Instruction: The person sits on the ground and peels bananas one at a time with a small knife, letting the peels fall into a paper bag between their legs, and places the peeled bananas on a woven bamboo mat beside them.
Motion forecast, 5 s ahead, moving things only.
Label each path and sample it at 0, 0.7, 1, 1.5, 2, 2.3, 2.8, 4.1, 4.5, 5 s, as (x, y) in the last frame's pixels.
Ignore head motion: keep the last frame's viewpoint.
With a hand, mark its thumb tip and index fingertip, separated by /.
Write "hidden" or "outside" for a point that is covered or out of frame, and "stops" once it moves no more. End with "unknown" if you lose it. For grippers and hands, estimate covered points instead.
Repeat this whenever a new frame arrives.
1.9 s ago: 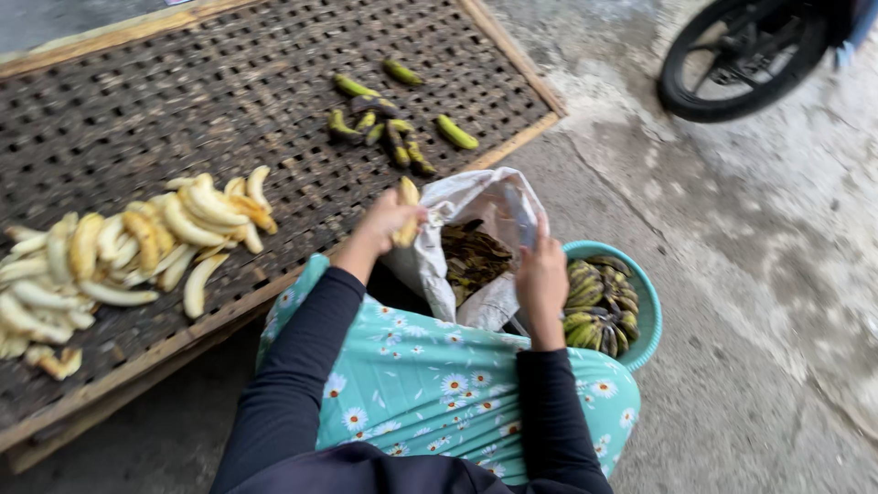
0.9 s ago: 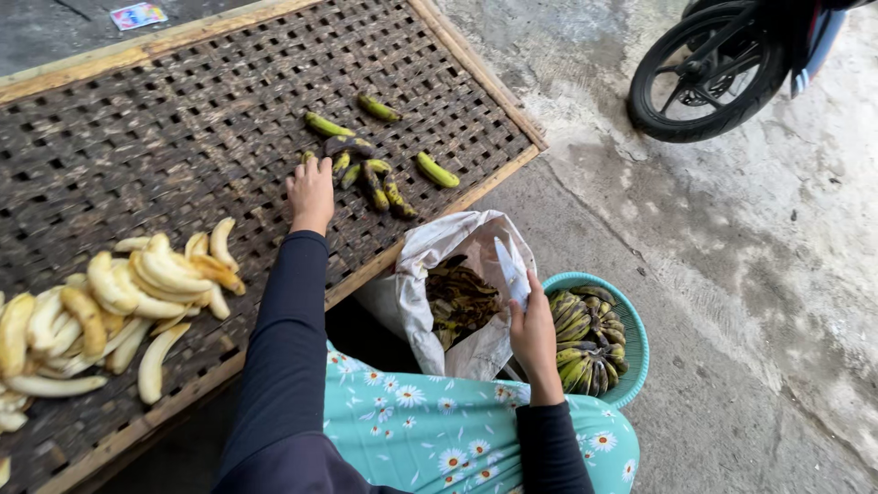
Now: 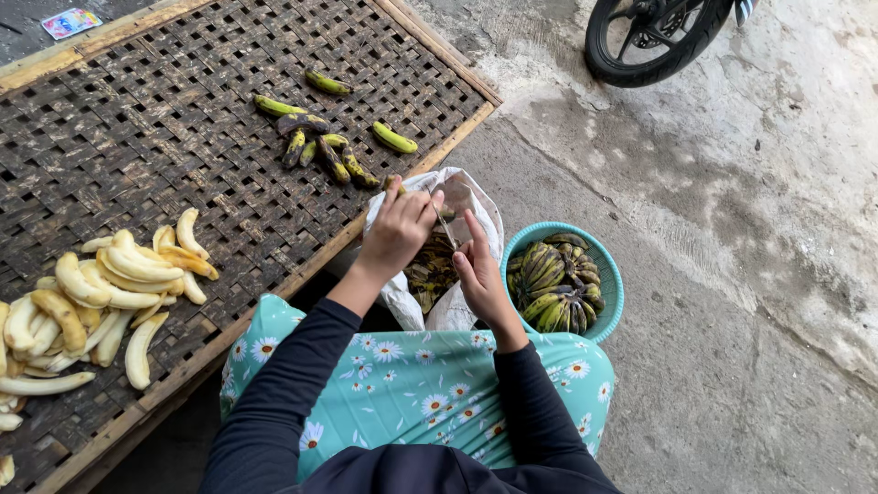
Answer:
small knife: (450, 236) (449, 232) (468, 243) (421, 255) (439, 243) (473, 232) (459, 231) (444, 233) (448, 233) (525, 213)
small curved blotchy banana: (416, 200) (414, 229) (414, 228) (415, 232) (419, 254) (413, 242) (426, 247) (399, 233) (412, 236) (434, 245)
left hand: (429, 213)/(438, 194) (433, 245)/(436, 234) (425, 237)/(427, 219) (395, 223)/(420, 230) (412, 235)/(429, 236) (402, 237)/(419, 227) (434, 255)/(433, 241) (405, 233)/(391, 210) (417, 237)/(414, 218) (424, 254)/(433, 245)
right hand: (456, 255)/(470, 213) (452, 248)/(456, 239) (478, 231)/(454, 245) (435, 274)/(432, 232) (449, 262)/(444, 232) (478, 229)/(469, 214) (437, 246)/(438, 240) (425, 256)/(428, 243) (446, 249)/(447, 244) (502, 225)/(499, 224)

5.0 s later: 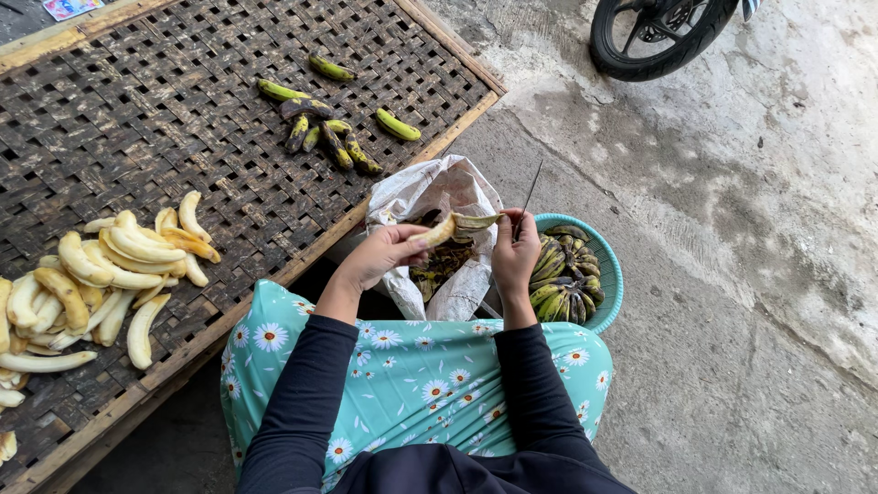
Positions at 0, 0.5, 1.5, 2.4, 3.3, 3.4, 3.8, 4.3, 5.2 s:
small knife: (527, 202) (484, 222) (383, 260) (389, 240) (459, 219) (467, 220) (467, 214) (454, 220) (426, 226)
small curved blotchy banana: (435, 233) (388, 218) (374, 227) (393, 239) (324, 197) (304, 203) (212, 227) stops
dark blotchy banana: (335, 145) (335, 145) (335, 145) (335, 145) (335, 145) (335, 145) (335, 145) (338, 133) (404, 225)
left hand: (425, 242)/(434, 234) (361, 210)/(370, 204) (347, 201)/(364, 199) (369, 205)/(385, 216) (345, 210)/(334, 203) (253, 184)/(272, 200) (330, 155)/(316, 146) (350, 146)/(317, 141) (428, 230)/(420, 219)
right hand: (503, 214)/(501, 212) (474, 227)/(474, 226) (400, 280)/(393, 245) (410, 265)/(405, 233) (464, 241)/(479, 203) (471, 243)/(486, 205) (470, 237)/(488, 203) (454, 241)/(470, 209) (433, 248)/(443, 224)

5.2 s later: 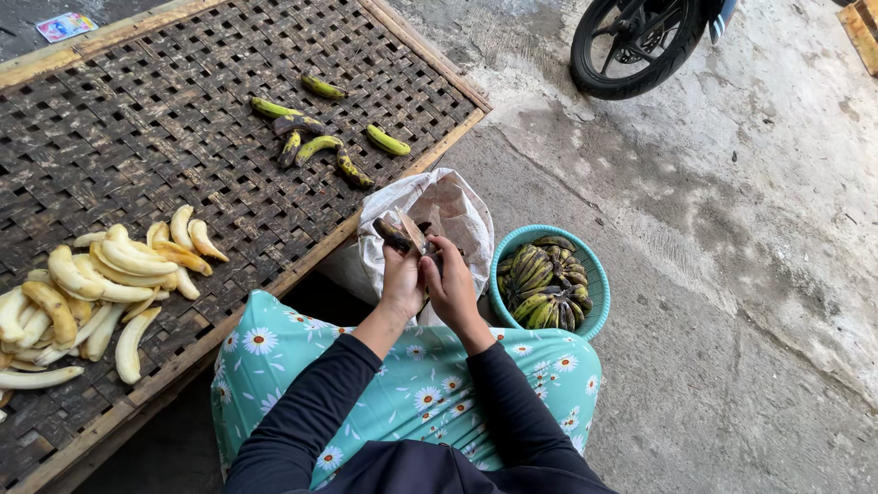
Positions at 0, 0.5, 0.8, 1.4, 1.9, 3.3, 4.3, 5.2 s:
small knife: (417, 237) (481, 210) (443, 236) (441, 243) (466, 230) (483, 231) (377, 273) (406, 261)
dark blotchy banana: (395, 236) (438, 274) (407, 236) (407, 234) (419, 248) (397, 255) (370, 248) (395, 256)
left hand: (419, 242)/(411, 231) (429, 276)/(451, 268) (408, 239)/(410, 226) (426, 250)/(414, 232) (416, 242)/(427, 230) (384, 229)/(393, 225) (344, 217)/(360, 219) (376, 228)/(392, 225)
right hand: (425, 258)/(433, 235) (480, 222)/(480, 222) (429, 260)/(434, 245) (437, 254)/(442, 253) (458, 244)/(463, 232) (466, 240)/(461, 241) (396, 291)/(385, 258) (407, 270)/(402, 236)

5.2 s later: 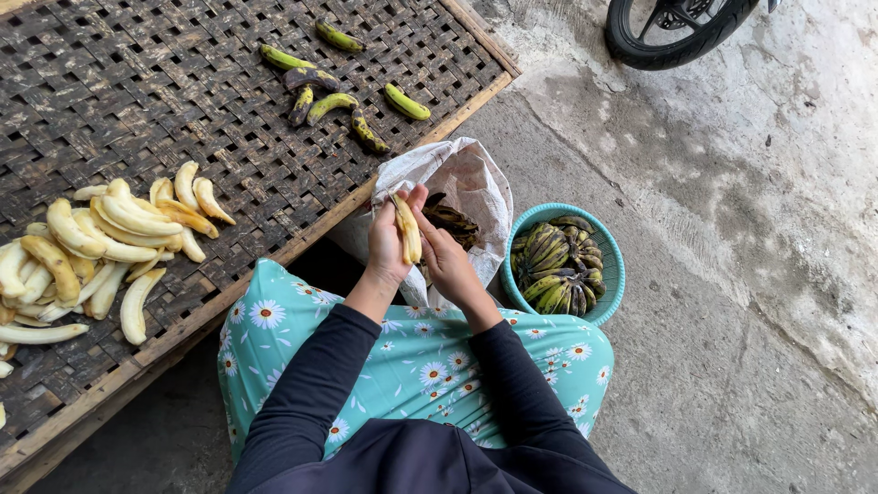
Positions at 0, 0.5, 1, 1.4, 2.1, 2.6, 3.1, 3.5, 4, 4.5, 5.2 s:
small knife: (418, 233) (479, 192) (496, 206) (480, 218) (449, 210) (471, 205) (464, 200) (459, 208) (471, 204) (458, 210) (479, 209)
dark blotchy banana: (407, 228) (352, 197) (196, 185) stops
black-spotted yellow-green banana: (366, 133) (366, 133) (366, 133) (369, 129) (410, 192) (439, 210) (397, 192) (429, 206) (430, 223) (441, 222) (438, 212)
left hand: (389, 197)/(405, 195) (354, 170)/(357, 171) (349, 128)/(355, 111) (371, 131)/(370, 115) (432, 217)/(440, 202) (436, 225)/(449, 207) (391, 188)/(394, 172) (424, 209)/(429, 191) (437, 218)/(443, 209) (450, 230)/(449, 218) (431, 214)/(441, 212)
right hand: (419, 243)/(415, 207) (487, 222)/(497, 184) (493, 220)/(510, 196) (476, 228)/(464, 218) (458, 233)/(464, 194) (485, 215)/(463, 227) (461, 214)/(460, 207) (448, 226)/(448, 228) (454, 222)/(455, 210) (449, 223)/(453, 212) (457, 218)/(450, 216)

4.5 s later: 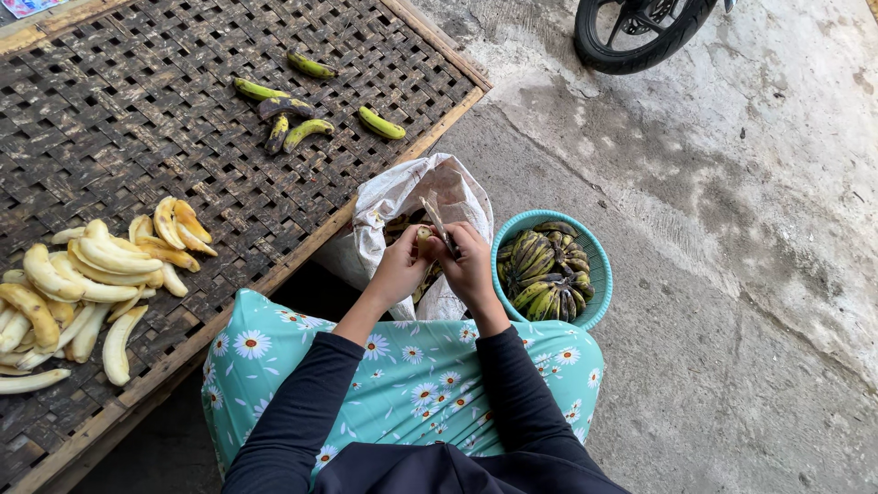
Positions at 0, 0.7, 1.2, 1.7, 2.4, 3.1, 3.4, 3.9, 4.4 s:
small knife: (439, 226) (461, 223) (507, 222) (439, 220) (409, 235) (454, 218) (428, 232) (447, 228) (453, 211)
black-spotted yellow-green banana: (423, 239) (420, 229) (378, 214) (403, 226) (394, 237) (395, 223) (414, 233) stops
left hand: (434, 246)/(433, 233) (415, 231)/(425, 228) (340, 211)/(359, 206) (383, 219)/(396, 217) (410, 233)/(398, 230) (381, 219)/(380, 216) (424, 237)/(421, 225) (388, 220)/(396, 205) (401, 224)/(402, 205)
right hand: (431, 240)/(435, 228) (440, 233)/(433, 232) (489, 218)/(486, 215) (430, 237)/(440, 228) (421, 253)/(425, 228) (446, 244)/(449, 216) (427, 247)/(435, 226) (439, 242)/(443, 236) (447, 246)/(454, 210)

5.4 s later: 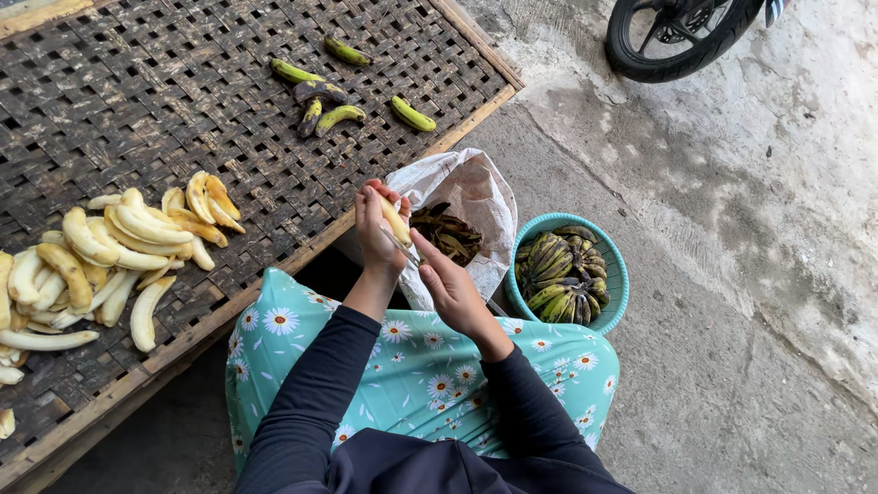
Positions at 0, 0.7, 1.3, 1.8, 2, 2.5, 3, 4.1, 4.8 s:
small knife: (403, 250) (398, 249) (422, 243) (466, 201) (493, 213) (486, 219) (472, 219) (431, 229) (460, 225)
black-spotted yellow-green banana: (392, 220) (387, 221) (412, 239) (405, 227) (288, 170) (216, 194) stops
curved green banana: (338, 115) (338, 115) (338, 115) (338, 115) (338, 115) (346, 111) (346, 109) (412, 212) (433, 222)
left hand: (365, 188)/(376, 186) (356, 188)/(370, 189) (390, 205)/(403, 203) (429, 216)/(422, 203) (314, 186)/(289, 170) (339, 114)/(338, 87) (353, 130)/(342, 121) (433, 219)/(422, 209) (434, 229)/(443, 234)
right hand: (419, 268)/(416, 229) (415, 269)/(407, 234) (426, 253)/(420, 223) (463, 240)/(469, 201) (497, 241)/(515, 203) (490, 240)/(505, 214) (474, 239)/(489, 207) (440, 250)/(455, 225) (457, 237)/(460, 234)

